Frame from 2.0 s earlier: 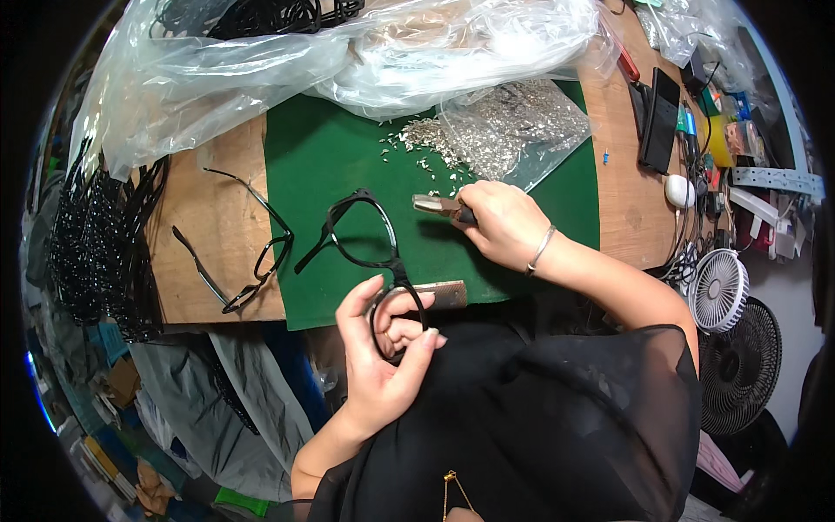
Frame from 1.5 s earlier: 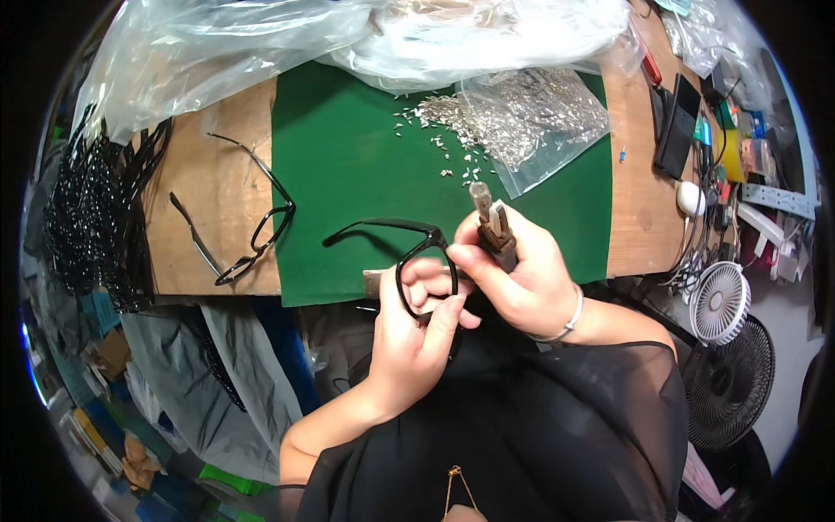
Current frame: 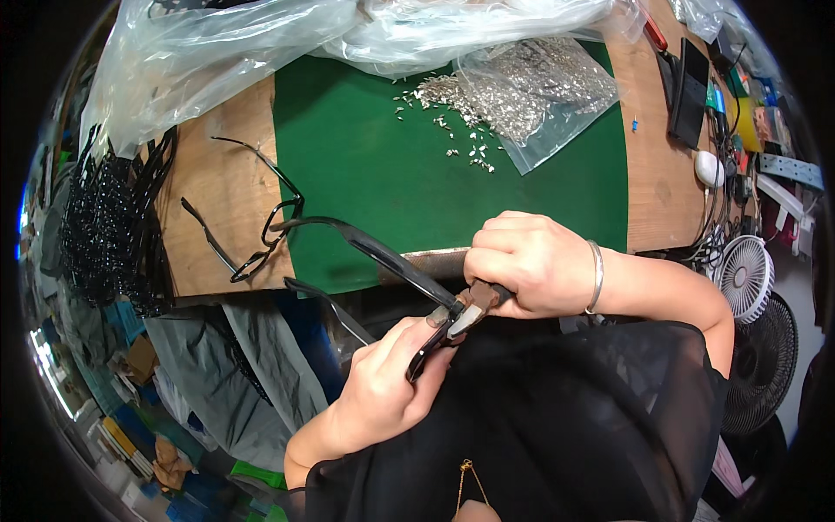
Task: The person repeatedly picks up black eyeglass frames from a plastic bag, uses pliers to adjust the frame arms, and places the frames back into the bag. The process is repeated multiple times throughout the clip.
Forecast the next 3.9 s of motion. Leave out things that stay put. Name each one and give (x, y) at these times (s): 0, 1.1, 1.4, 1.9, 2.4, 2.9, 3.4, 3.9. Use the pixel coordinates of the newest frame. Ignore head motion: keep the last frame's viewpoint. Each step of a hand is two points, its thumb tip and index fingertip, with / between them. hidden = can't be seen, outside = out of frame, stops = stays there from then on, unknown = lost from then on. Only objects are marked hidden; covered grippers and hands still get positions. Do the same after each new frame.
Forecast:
metal pliers with dark handles: (480, 299) (488, 230) (527, 235) (509, 218) (495, 220) (505, 231) (482, 229) (486, 185)
black eyeglass frame: (425, 350) hidden hidden (261, 254) stops
black eyeglass frame: hidden hidden hidden hidden hidden hidden (188, 129) (375, 207)
large clear plastic bag: (352, 29) (352, 29) outside outside outside (343, 27) stops
left hand: (443, 352)/(451, 318) (329, 120)/(303, 73) outside unknown
right hand: (476, 301)/(485, 276) (489, 264)/(498, 237) (514, 258)/(519, 234) (500, 243)/(507, 219) (494, 242)/(502, 221) (501, 253)/(507, 229) (499, 237)/(495, 191) (501, 196)/(502, 179)

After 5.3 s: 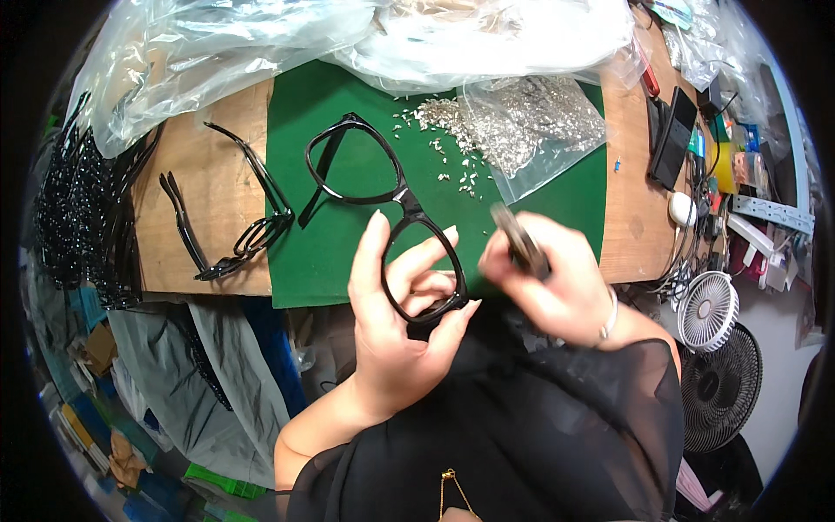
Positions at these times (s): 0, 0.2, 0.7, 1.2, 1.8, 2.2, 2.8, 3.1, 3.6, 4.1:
metal pliers with dark handles: (521, 243) (532, 275) (508, 277) (498, 257) (503, 257) (514, 274) (459, 318) (492, 253) (475, 224) (493, 242)
black eyeglass frame: (408, 204) (418, 205) (417, 211) (406, 212) (427, 208) (404, 216) (437, 224) (438, 224) (433, 302) (433, 307)
left hand: (466, 308)/(374, 217) (480, 300)/(388, 222) (474, 313)/(384, 222) (470, 311)/(378, 221) (470, 307)/(396, 216) (454, 326)/(367, 221) (450, 335)/(382, 221) (454, 337)/(390, 219) (428, 355)/(403, 291) (451, 325)/(427, 279)
right hand: (484, 270)/(492, 250) (477, 294)/(489, 279) (469, 307)/(469, 285) (461, 305)/(462, 297) (467, 302)/(468, 297) (482, 321)/(471, 296) (468, 341)/(488, 319) (488, 286)/(497, 261) (488, 240)/(498, 227) (446, 273)/(453, 267)

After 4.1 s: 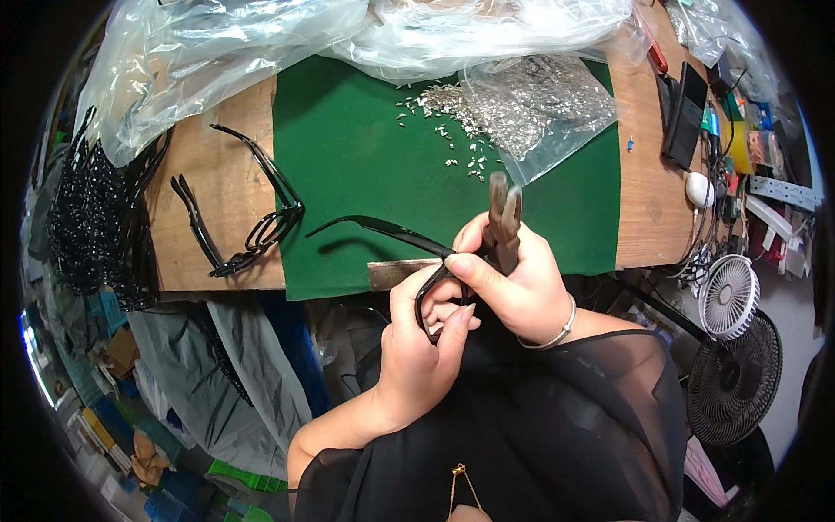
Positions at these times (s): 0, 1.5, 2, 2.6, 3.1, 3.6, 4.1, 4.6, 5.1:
metal pliers with dark handles: (502, 226) (473, 282) (474, 236) (512, 215) (467, 190) (542, 261) (530, 270) (477, 311) (497, 290)
black eyeglass frame: (441, 294) (290, 232) (260, 237) stops
black eyeglass frame: hidden hidden hidden (116, 46) (399, 213) (421, 194) (408, 207) (420, 209) (430, 205)
left hand: (464, 313)/(437, 266) (322, 273)/(314, 243) (288, 83)/(269, 68) unknown
right hand: (454, 259)/(463, 253) (467, 302)/(477, 275) (473, 265)/(481, 241) (519, 235)/(514, 196) (486, 206)/(492, 193) (485, 286)/(493, 269) (504, 330)/(508, 298) (487, 340)/(509, 309) (496, 330)/(505, 307)

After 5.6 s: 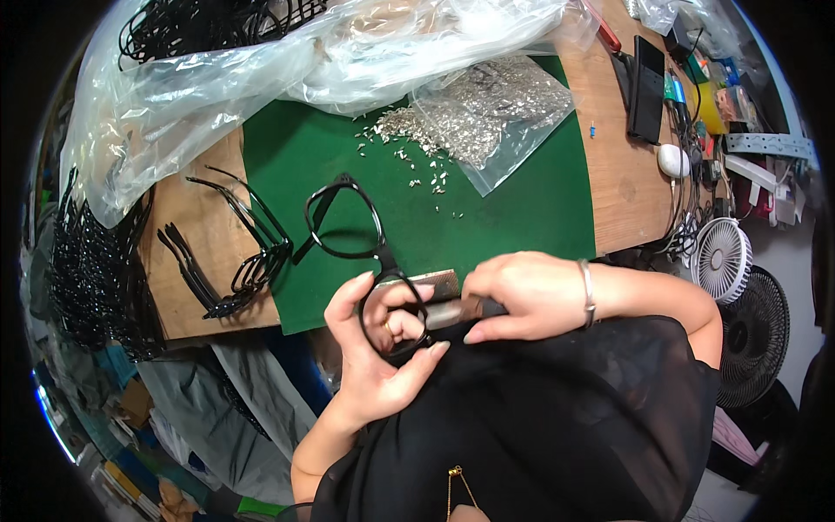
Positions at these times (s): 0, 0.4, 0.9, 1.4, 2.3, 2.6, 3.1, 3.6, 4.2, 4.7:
metal pliers with dark handles: (466, 309) (433, 194) (450, 245) (442, 237) (454, 324) (469, 277) (448, 252) (477, 238) (450, 220) (491, 242)
black eyeglass frame: (386, 261) (385, 294) (412, 306) (411, 322) (408, 372) (343, 336) (245, 277) hidden hidden (243, 281)
black eyeglass frame: hidden hidden hidden hidden hidden hidden hidden hidden (239, 202) (377, 220)
left hand: (440, 349)/(364, 271) (434, 357)/(355, 274) (444, 330)/(414, 281) (445, 343)/(415, 291) (426, 372)/(423, 347) (379, 336)/(367, 298) (264, 281)/(244, 259) (266, 29)/(245, 31) (281, 299)/(215, 226) (447, 311)/(345, 236)
right hand: (476, 329)/(484, 303) (446, 212)/(452, 197) (423, 277)/(429, 271) (415, 283)/(423, 273) (455, 328)/(457, 303) (455, 304)/(454, 272) (446, 279)/(447, 249) (483, 257)/(480, 226) (469, 230)/(468, 216) (464, 276)/(468, 260)

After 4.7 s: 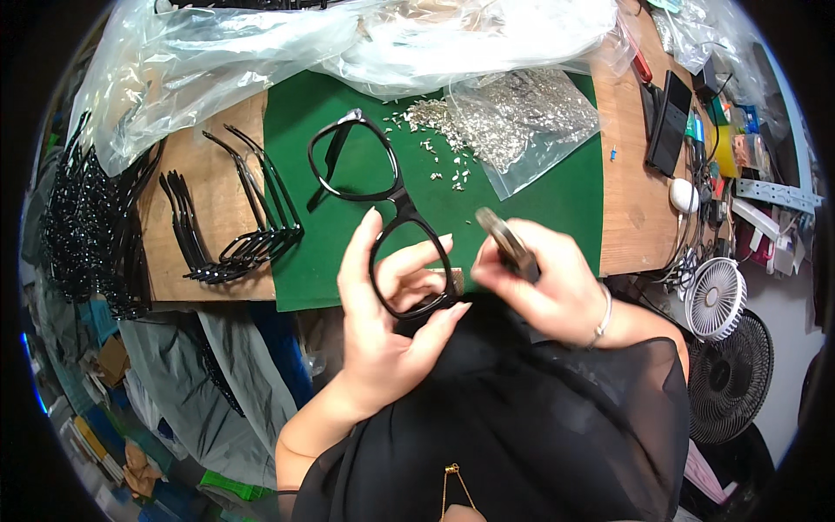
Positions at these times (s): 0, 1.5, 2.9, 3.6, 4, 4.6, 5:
metal pliers with dark handles: (510, 247) (464, 299) (475, 233) (459, 326) (454, 313) (465, 255) (473, 238)
black eyeglass frame: (403, 205) (396, 227) (431, 308) (410, 371) (405, 361) (242, 246) hidden
stack of black eyeglass frames: hidden hidden hidden hidden hidden (243, 258) (236, 313)
left hand: (457, 309)/(368, 215) (430, 339)/(360, 232) (455, 332)/(432, 278) (433, 381)/(430, 342) (423, 362)/(425, 328) (272, 268)/(246, 229) (259, 314)/(258, 291)
right hand: (479, 276)/(484, 260) (476, 319)/(479, 282) (439, 269)/(447, 260) (467, 328)/(461, 307) (457, 315)/(462, 292) (460, 280)/(469, 257) (462, 265)/(470, 244)

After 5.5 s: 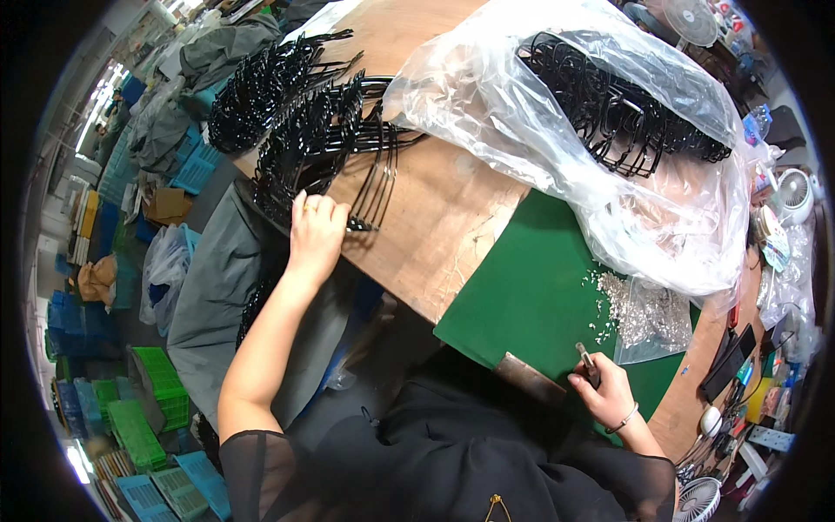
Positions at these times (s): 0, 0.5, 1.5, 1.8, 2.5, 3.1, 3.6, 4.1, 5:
metal pliers with dark handles: (590, 367) (590, 368) (605, 376) (608, 376) (604, 358) (598, 335) (627, 381) (624, 384) (596, 379)
stack of black eyeglass frames: (338, 213) (300, 206) (352, 189) (352, 189) hidden hidden hidden hidden hidden
black eyeglass frame: hidden hidden (651, 144) (647, 135) (601, 263) (578, 307) (587, 317) (596, 318) (563, 328)
left hand: (335, 220)/(342, 207) (300, 215)/(304, 202) (660, 183)/(653, 172) (644, 151)/(630, 151) (578, 335)/(577, 248) (566, 386)/(557, 295) (583, 392)/(584, 320) (579, 401)/(580, 312) (550, 401)/(551, 316)
right hand: (573, 382)/(584, 373) (574, 381)/(584, 372) (590, 382)/(598, 372) (590, 382)/(598, 372) (600, 375)/(615, 351) (595, 354)/(602, 350) (596, 381)/(599, 375) (596, 397)/(588, 387) (586, 397)/(597, 383)

